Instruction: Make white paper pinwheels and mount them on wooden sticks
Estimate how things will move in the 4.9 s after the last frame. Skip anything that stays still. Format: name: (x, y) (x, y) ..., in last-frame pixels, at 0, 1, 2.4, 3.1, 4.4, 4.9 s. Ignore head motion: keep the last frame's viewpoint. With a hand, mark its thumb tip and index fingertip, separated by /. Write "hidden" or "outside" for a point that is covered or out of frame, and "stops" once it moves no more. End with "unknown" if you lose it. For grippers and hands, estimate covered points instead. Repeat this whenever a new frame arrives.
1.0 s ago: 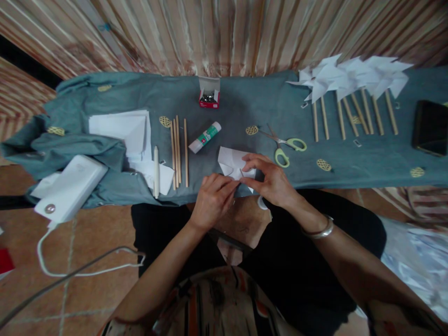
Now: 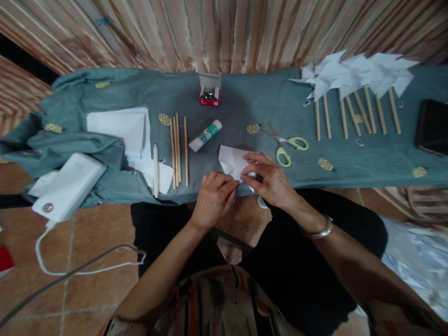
left hand: (236, 188)/(240, 183) (235, 187)/(239, 183) (236, 188)/(238, 183) (235, 188)/(238, 183) (222, 176)/(227, 173) (235, 189)/(239, 182)
right hand: (243, 176)/(242, 177) (241, 174)/(243, 177) (240, 176)/(243, 180) (238, 176)/(239, 175) (257, 165)/(250, 154) (260, 170)/(247, 158)

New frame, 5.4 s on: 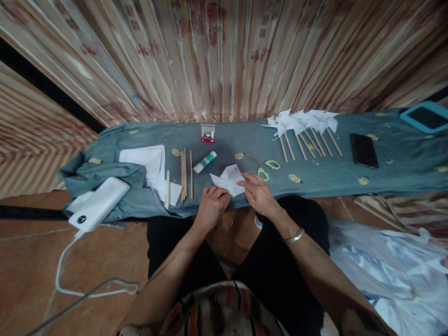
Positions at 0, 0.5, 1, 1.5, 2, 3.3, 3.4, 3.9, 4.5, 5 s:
right hand: (247, 189)/(236, 184) (243, 189)/(233, 184) (243, 188)/(232, 183) (242, 188)/(232, 184) (241, 184)/(232, 183) (236, 182)/(230, 183) (236, 182)/(230, 183) (236, 188)/(228, 184) (245, 185)/(250, 188) (241, 197)/(239, 195)

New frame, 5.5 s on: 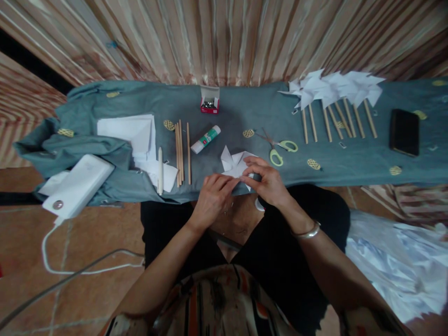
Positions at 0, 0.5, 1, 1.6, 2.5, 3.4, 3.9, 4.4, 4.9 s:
left hand: (233, 189)/(240, 180) (235, 186)/(240, 178) (235, 182)/(239, 179) (235, 183)/(239, 179) (235, 183)/(239, 179) (226, 175)/(230, 173) (241, 187)/(243, 183) (236, 184)/(238, 181) (235, 184)/(237, 182)
right hand: (241, 178)/(242, 179) (240, 174)/(241, 177) (239, 173)/(241, 176) (240, 173)/(241, 175) (238, 177)/(231, 174) (255, 165)/(253, 156) (257, 166)/(256, 158) (254, 173)/(254, 168) (254, 180)/(251, 174)

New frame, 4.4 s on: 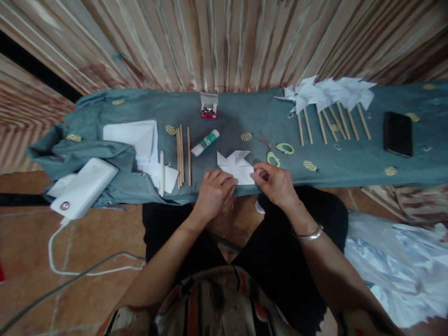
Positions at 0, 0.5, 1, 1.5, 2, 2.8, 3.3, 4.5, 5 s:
right hand: (252, 175)/(252, 170) (251, 181)/(248, 175) (243, 177)/(243, 178) (243, 176)/(242, 174) (243, 177)/(242, 179) (241, 177)/(240, 180) (240, 177)/(236, 174) (241, 182)/(232, 174) (244, 181)/(232, 172)

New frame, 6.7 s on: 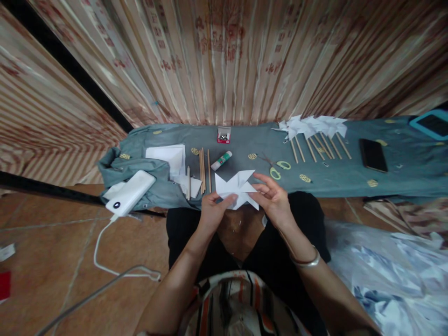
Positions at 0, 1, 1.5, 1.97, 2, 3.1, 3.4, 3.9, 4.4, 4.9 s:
white paper pinwheel: (237, 189) (237, 198) (234, 195) (231, 189) (231, 189) (229, 183) (229, 183) (222, 185) (225, 180) (233, 179)
left hand: (238, 196)/(233, 192) (238, 207)/(234, 200) (236, 202)/(232, 199) (233, 193)/(229, 193) (233, 192)/(229, 192) (233, 187)/(230, 186) (232, 186)/(229, 187) (225, 185)/(221, 187) (226, 179)/(225, 182) (234, 176)/(235, 181)
right hand: (248, 192)/(252, 176) (244, 201)/(249, 179) (242, 195)/(245, 174) (236, 189)/(240, 171) (236, 188)/(239, 171) (233, 183)/(236, 171) (232, 184)/(236, 172) (242, 160)/(246, 165) (238, 153)/(241, 163) (234, 154)/(238, 160)

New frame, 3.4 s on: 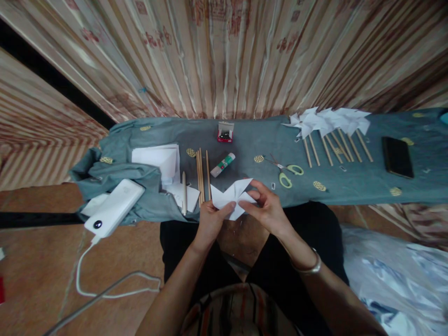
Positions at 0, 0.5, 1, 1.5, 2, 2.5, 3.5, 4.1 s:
white paper pinwheel: (233, 199) (225, 202) (228, 196) (239, 197) (226, 202) (213, 202) (226, 192) (228, 193)
left hand: (238, 204)/(232, 202) (229, 205)/(223, 203) (231, 197)/(228, 197) (241, 196)/(241, 198) (225, 201)/(227, 202) (212, 203)/(213, 203) (224, 192)/(223, 189) (228, 192)/(228, 191)
right hand: (238, 203)/(241, 183) (251, 173)/(255, 176) (244, 160)/(247, 170) (239, 160)/(243, 166) (231, 158)/(227, 159) (231, 166)/(219, 157) (234, 159)/(231, 154) (225, 135)/(223, 137)

